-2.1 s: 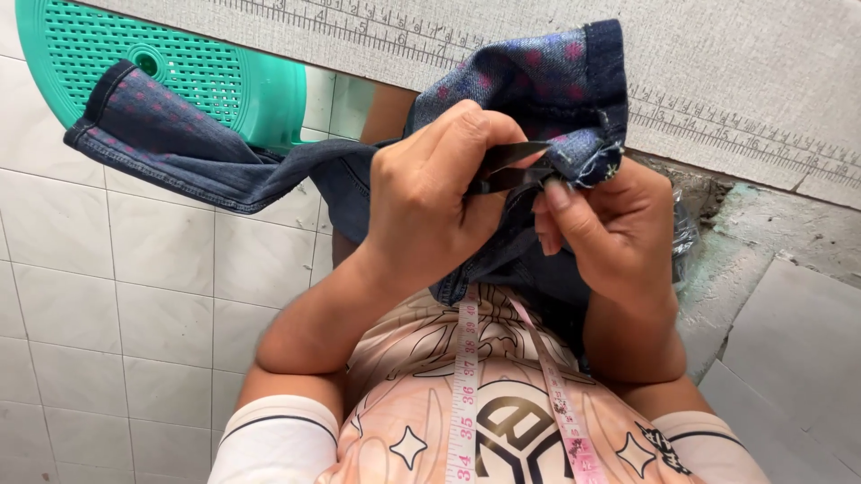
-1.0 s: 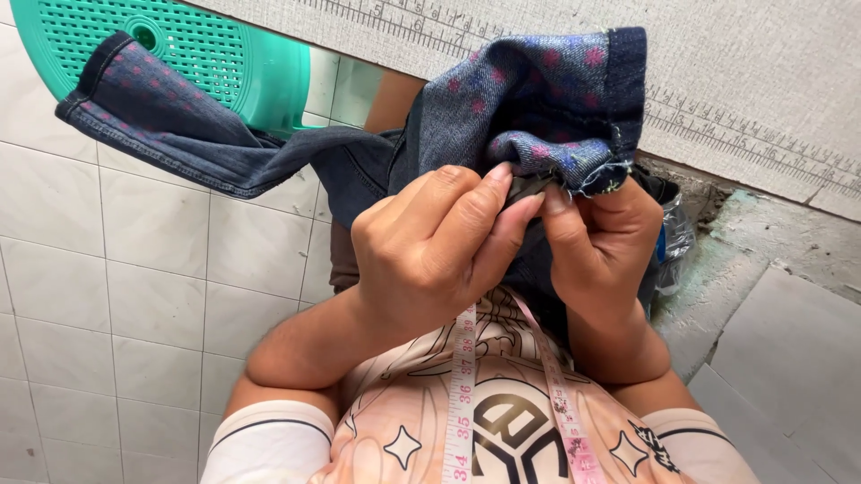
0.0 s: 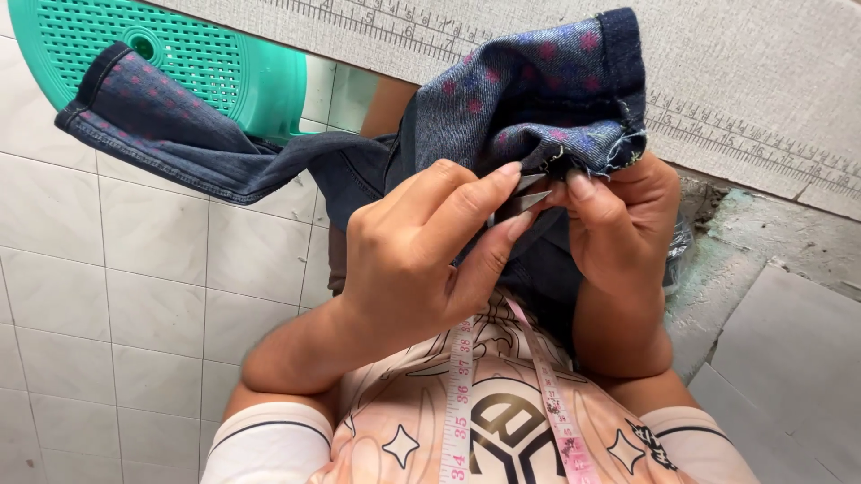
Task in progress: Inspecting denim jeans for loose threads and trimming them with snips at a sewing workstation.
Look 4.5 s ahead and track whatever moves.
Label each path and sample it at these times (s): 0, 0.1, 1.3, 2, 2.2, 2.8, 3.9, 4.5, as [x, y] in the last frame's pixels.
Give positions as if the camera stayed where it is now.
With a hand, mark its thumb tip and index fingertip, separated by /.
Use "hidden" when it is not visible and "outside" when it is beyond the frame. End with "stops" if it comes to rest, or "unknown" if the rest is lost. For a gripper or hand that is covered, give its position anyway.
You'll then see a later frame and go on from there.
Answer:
blue denim jeans: [518, 229] [517, 229] [572, 224] [444, 277] [385, 264] [320, 331] [434, 257] [462, 236]
small black thread snips: [518, 195] [515, 191] [665, 48] outside stops
left hand: [519, 212]/[516, 170] [514, 209]/[511, 168] outside [409, 119]/[416, 44] [288, 111]/[279, 77] [270, 235]/[222, 202] [430, 188]/[340, 78] outside/[478, 21]
right hand: [575, 176]/[554, 183] [570, 178]/[548, 181] [775, 149]/[833, 117] [469, 159]/[475, 176] [459, 184]/[451, 187] [335, 239]/[354, 226] [546, 68]/[568, 64] [665, 18]/[672, 11]

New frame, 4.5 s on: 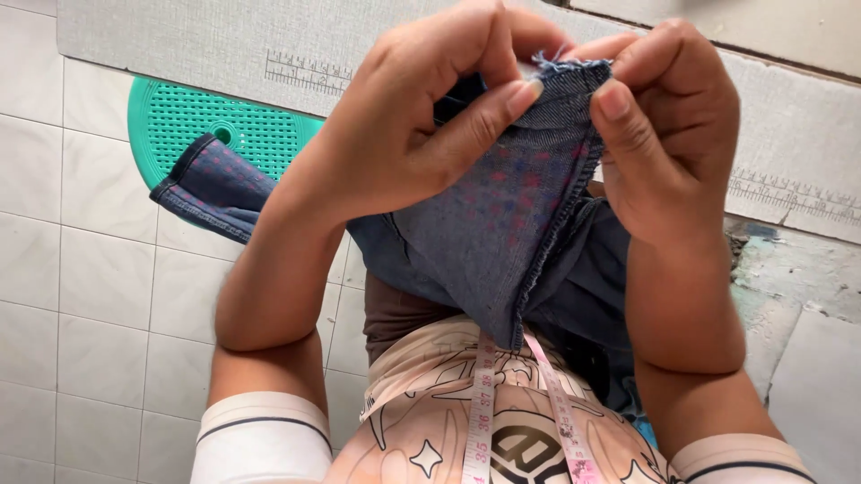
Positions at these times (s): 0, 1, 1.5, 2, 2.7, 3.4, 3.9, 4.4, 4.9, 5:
blue denim jeans: [491, 235] [507, 235] [517, 238] [436, 205] [433, 184] [566, 202] [566, 192] [568, 195] [543, 179] [531, 179]
left hand: [529, 87]/[495, 100] [525, 121]/[507, 133] [519, 109]/[504, 124] [319, 57]/[337, 42] unknown
right hand: [607, 91]/[615, 87] [569, 127]/[576, 98] [586, 106]/[585, 115] [470, 167]/[465, 138] [470, 242]/[473, 216] outside outside outside outside outside

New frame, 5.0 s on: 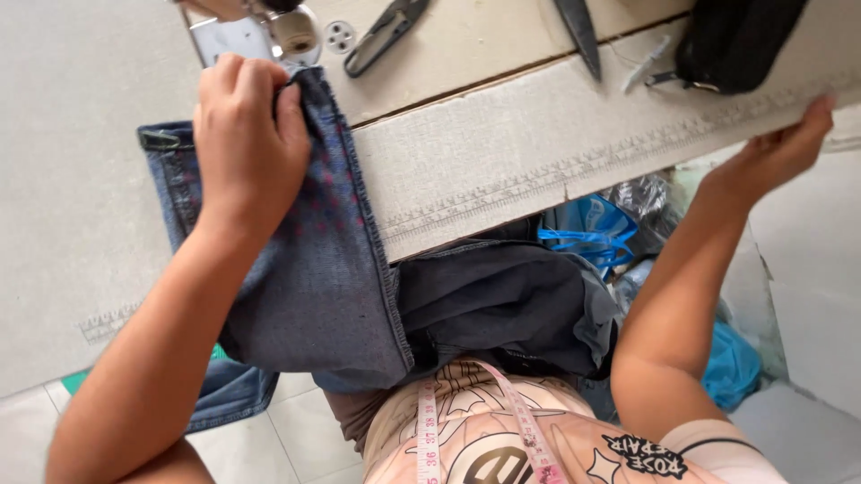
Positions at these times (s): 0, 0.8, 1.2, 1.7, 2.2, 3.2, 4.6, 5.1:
blue denim jeans: [350, 296] [349, 288] [347, 289] [351, 287] [338, 306] [298, 278] [292, 284] [269, 335]
left hand: [287, 89]/[279, 92] [279, 86]/[270, 85] [280, 85]/[271, 83] [283, 83]/[275, 83] [252, 98]/[249, 102] [268, 79]/[251, 59] [240, 90]/[229, 101] [229, 235]/[238, 209]
right hand: [820, 105]/[816, 70] [820, 108]/[807, 96] [814, 112]/[806, 94] [816, 112]/[807, 84] [580, 185]/[620, 155] [323, 210]/[286, 110] [292, 160]/[298, 80] [300, 221]/[286, 212]

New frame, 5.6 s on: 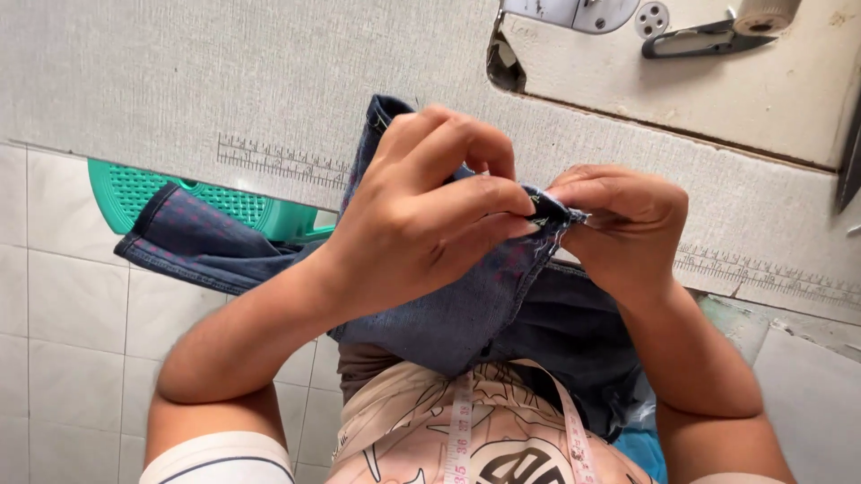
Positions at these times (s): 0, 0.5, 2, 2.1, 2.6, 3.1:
left hand: [527, 211]/[523, 201] [490, 194]/[490, 188] [499, 190]/[498, 192] [497, 198]/[499, 199] [521, 213]/[513, 176] [514, 184]/[518, 176]
right hand: [533, 214]/[543, 207] [526, 215]/[540, 205] [531, 206]/[543, 182] [533, 205]/[543, 182] [542, 197]/[550, 170] [547, 190]/[551, 204]

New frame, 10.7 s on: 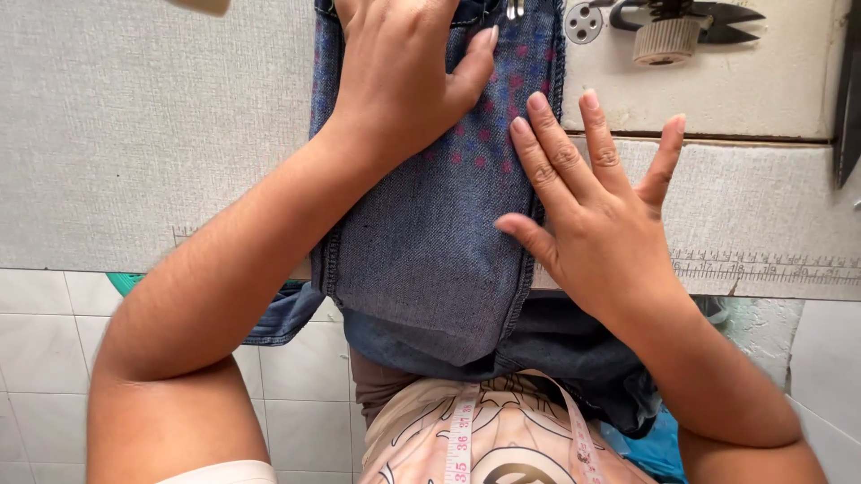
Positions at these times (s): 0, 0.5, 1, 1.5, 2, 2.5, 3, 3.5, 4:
blue denim jeans: [430, 255] [432, 251] [431, 264] [441, 279] [434, 264] [428, 260] [422, 296] [426, 278] [441, 298]
right hand: [498, 217]/[516, 125] [510, 197]/[519, 120] [503, 206]/[517, 130] [508, 253]/[523, 175] [509, 209]/[525, 130] [503, 260]/[521, 186] [502, 284]/[518, 212] [499, 286]/[524, 209] [496, 292]/[524, 176]

